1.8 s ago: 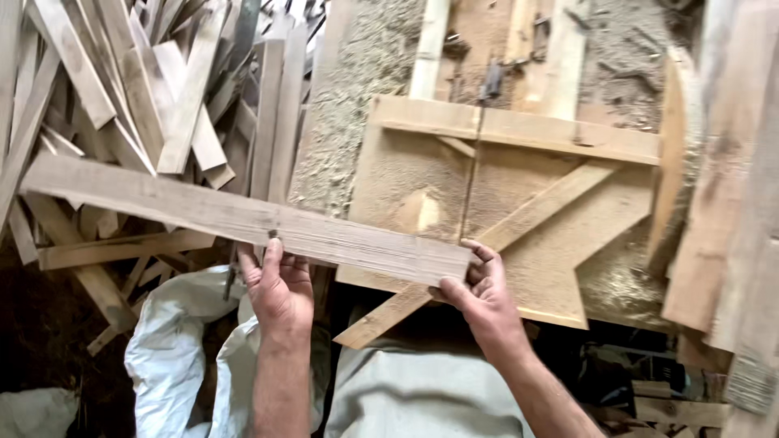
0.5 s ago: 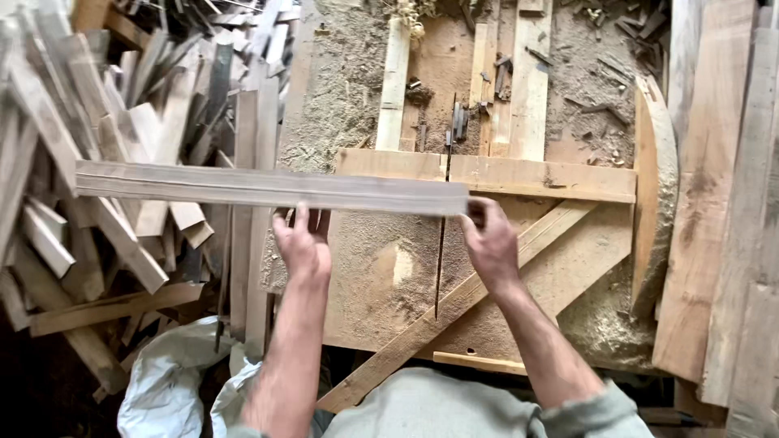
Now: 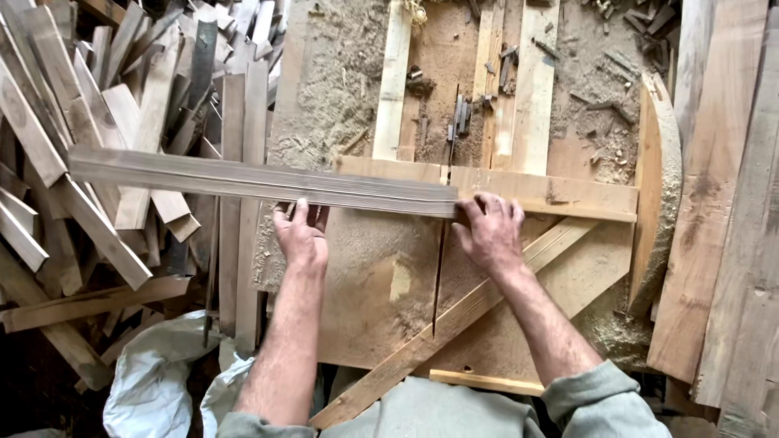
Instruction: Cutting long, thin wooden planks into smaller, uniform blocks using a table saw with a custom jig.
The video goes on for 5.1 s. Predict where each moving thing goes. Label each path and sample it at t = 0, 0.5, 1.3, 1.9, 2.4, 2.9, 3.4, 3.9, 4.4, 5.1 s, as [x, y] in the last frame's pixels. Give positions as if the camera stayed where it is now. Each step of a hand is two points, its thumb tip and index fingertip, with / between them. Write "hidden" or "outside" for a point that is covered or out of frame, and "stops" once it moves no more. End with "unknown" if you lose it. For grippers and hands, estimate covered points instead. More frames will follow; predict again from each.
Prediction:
wooden crosscut sled jig: [469, 268] [467, 277] [471, 274] [477, 210] [469, 281] [465, 280] [465, 280] [465, 280] [473, 219] [466, 280]
long grey-brown striped plank: [264, 183] [281, 170] [296, 169] [304, 108] [299, 174] [331, 182] [377, 183] [376, 182] [379, 126] [352, 186]
left hand: [301, 206]/[287, 204] [302, 185]/[289, 186] [403, 215]/[419, 186] [406, 153]/[425, 126] [399, 219]/[418, 192] [456, 219]/[464, 198] [505, 218]/[508, 204] [421, 223]/[431, 190] [398, 158]/[412, 127] [418, 213]/[425, 193]
right hand: [456, 224]/[460, 202] [451, 221]/[448, 198] [506, 218]/[509, 208] [514, 157]/[518, 148] [474, 204]/[465, 196] [541, 292]/[538, 273] [555, 262]/[561, 238] [494, 218]/[497, 179] [503, 151]/[501, 121] [484, 276]/[478, 262]

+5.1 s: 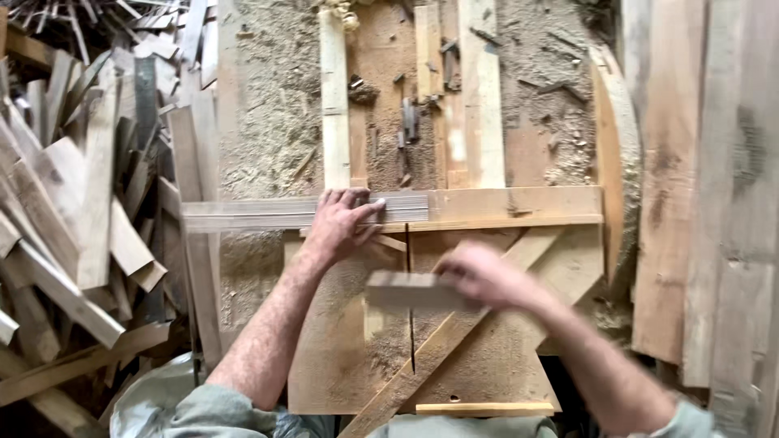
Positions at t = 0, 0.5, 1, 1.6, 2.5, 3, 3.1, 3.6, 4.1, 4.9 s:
wooden crosscut sled jig: [436, 294] [436, 294] [436, 294] [435, 217] [437, 299] [437, 299] [437, 299] [434, 246] [437, 255] [439, 300]
long grey-brown striped plank: [304, 213] [379, 206] [378, 204] [370, 130] [410, 207] [426, 209] [426, 208] [420, 159] [377, 166] [419, 276]
short striped wooden block: [416, 292] [400, 330] stops
short striped wooden block: hidden hidden hidden hidden hidden hidden hidden hidden [453, 160] [437, 348]
left hand: [379, 230]/[383, 208] [460, 214]/[459, 206] [359, 243]/[365, 196] [349, 166]/[360, 128] [441, 229]/[444, 203] [439, 231]/[444, 205] [407, 241]/[402, 206] [361, 196]/[363, 171] [365, 202]/[367, 178] [396, 279]/[400, 269]
right hand: [451, 288]/[444, 274] [487, 265]/[489, 239] [456, 223]/[447, 188] [458, 143]/[443, 117] [465, 320]/[463, 305] [458, 234]/[454, 190] [457, 231]/[452, 192] [461, 174]/[448, 147] [460, 178]/[454, 145] [448, 277]/[452, 235]

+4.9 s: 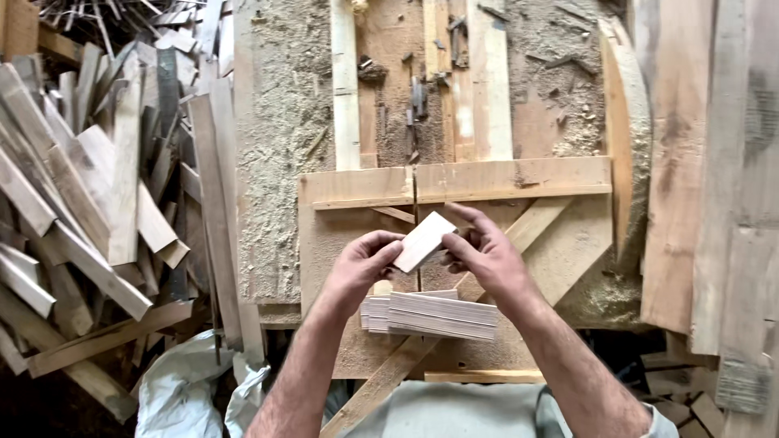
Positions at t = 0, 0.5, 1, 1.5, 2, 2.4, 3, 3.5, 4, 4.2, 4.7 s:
wooden crosscut sled jig: [444, 268] [444, 268] [444, 268] [444, 268] [444, 268] [444, 268] [444, 268] [444, 268] [444, 268] [443, 267] [443, 229]
long grey-brown striped plank: [424, 241] [525, 351] hidden hidden hidden hidden hidden hidden hidden hidden hidden
long plank with dark stains: [755, 183] [755, 183] [755, 183] [759, 148] outside [260, 131] [233, 191] [248, 195] [251, 197] [250, 194] [265, 165]
left hand: [402, 244]/[406, 236] [439, 295]/[444, 297] [461, 300]/[463, 305] [475, 310]/[478, 314] [484, 298]/[492, 293] [336, 202]/[313, 175] [255, 195]/[242, 196] [280, 198]/[271, 202] [347, 202]/[338, 181] [375, 218]/[387, 180] [376, 186]/[385, 148]
right hand: [451, 239]/[456, 201] [553, 338]/[535, 312] [623, 434]/[609, 429] [731, 306]/outside [738, 340]/outside [493, 320]/[513, 261] [452, 195]/[458, 178] [465, 189]/[467, 172] [458, 206]/[464, 175] [461, 199]/[462, 176] [466, 164]/[465, 146]

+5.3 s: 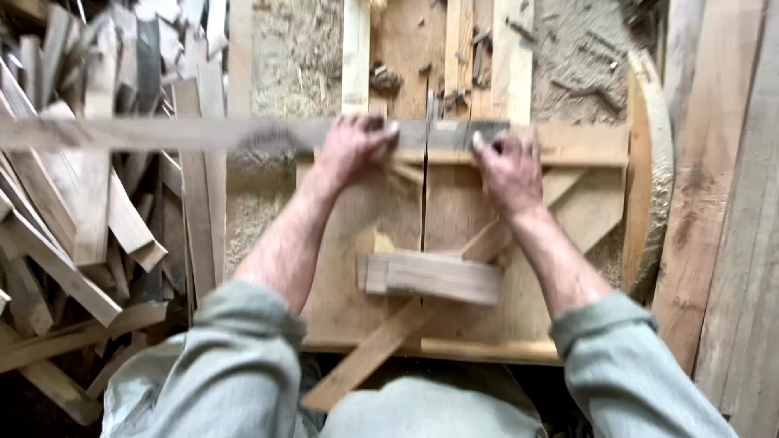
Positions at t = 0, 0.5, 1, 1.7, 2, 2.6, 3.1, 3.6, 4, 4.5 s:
wooden crosscut sled jig: [453, 234] [450, 289] [450, 289] [450, 289] [450, 289] [453, 214] [452, 292] [452, 292] [452, 292] [451, 253]
long plank with dark stains: [213, 134] [196, 194] [269, 193] [274, 195] [273, 189] [247, 112] [217, 196] [303, 194] [320, 193] [312, 157]
dark notched wood offcut: [470, 136] [493, 191] hidden hidden hidden hidden hidden hidden hidden hidden
short pale wooden block: hidden hidden hidden hidden hidden hidden [450, 274] [437, 332] stops
left hand: [380, 157]/[395, 133] [382, 232]/[393, 197] [472, 229]/[473, 191] [479, 228]/[487, 196] [366, 223]/[380, 185] [366, 151]/[376, 121] [374, 222]/[377, 198] [468, 221]/[472, 198] [474, 223]/[480, 195] [365, 189]/[372, 153]
right hand: [478, 153]/[475, 137] [502, 190]/[507, 174] [701, 180]/[702, 158] [489, 224]/[488, 179] [474, 218]/[475, 181] [485, 145]/[476, 110] [474, 273]/[464, 256] [514, 319]/[513, 306] [479, 238]/[487, 188] [484, 183]/[481, 150]

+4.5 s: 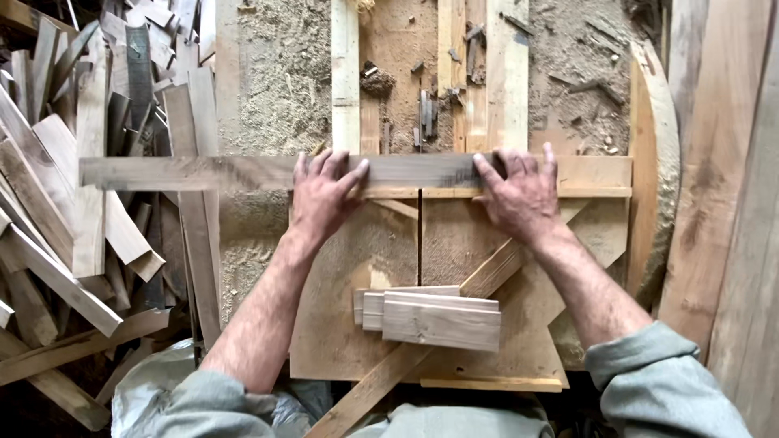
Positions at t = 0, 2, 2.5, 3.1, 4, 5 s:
wooden crosscut sled jig: [450, 265] [444, 301] [444, 301] [444, 301] [451, 243] [450, 312]
long plank with dark stains: [304, 173] [274, 208] [353, 211] [359, 215] [309, 150] [402, 216]
short brown wooden block: hidden hidden hidden hidden [479, 147] [452, 398]
left hand: [361, 201]/[366, 165] [379, 239]/[378, 207] [473, 233]/[472, 201] [394, 248]/[392, 205] [366, 179]/[374, 143] [472, 235]/[473, 215]
right hand: [483, 190]/[478, 158] [529, 363]/[513, 356] [567, 378]/[564, 370] [474, 235]/[477, 194] [476, 171]/[472, 132] [520, 301]/[522, 285]

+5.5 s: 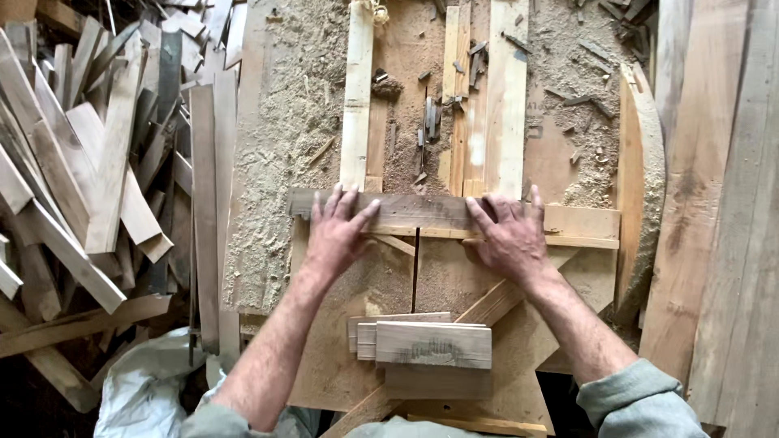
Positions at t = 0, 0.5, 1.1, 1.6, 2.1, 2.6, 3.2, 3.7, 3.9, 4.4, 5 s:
wooden crosscut sled jig: [444, 304] [449, 255] [449, 255] [447, 300] [447, 300] [447, 300] [448, 235] [448, 257] [447, 290] stops
long plank with dark stains: [404, 211] [408, 159] [361, 157] [382, 204] [455, 207] [449, 207] [452, 149] [408, 161] [403, 196] [467, 73] hidden
short grey-brown wooden block: hidden hidden [476, 159] [444, 356] [431, 345] stops
short grey wooden block: hidden hidden hidden hidden hidden hidden hidden [473, 166] [472, 202] [540, 291] [433, 367]
left hand: [371, 245]/[378, 202] [367, 187]/[380, 158] [366, 184]/[380, 160] [404, 226]/[404, 204] [472, 226]/[476, 212] [427, 234]/[432, 208] [360, 173]/[356, 166] [359, 188]/[350, 184] [390, 199]/[376, 184] [435, 104]/[424, 80] [391, 392]/[398, 401]
right hand: [467, 236]/[469, 198] [478, 183]/[476, 147] [474, 177]/[472, 146] [467, 328]/[464, 319] [517, 318]/[515, 303] [462, 233]/[462, 193] [478, 175]/[465, 139] [470, 187]/[468, 147] [474, 199]/[476, 190] [554, 286]/[546, 282] [439, 380]/[432, 329]

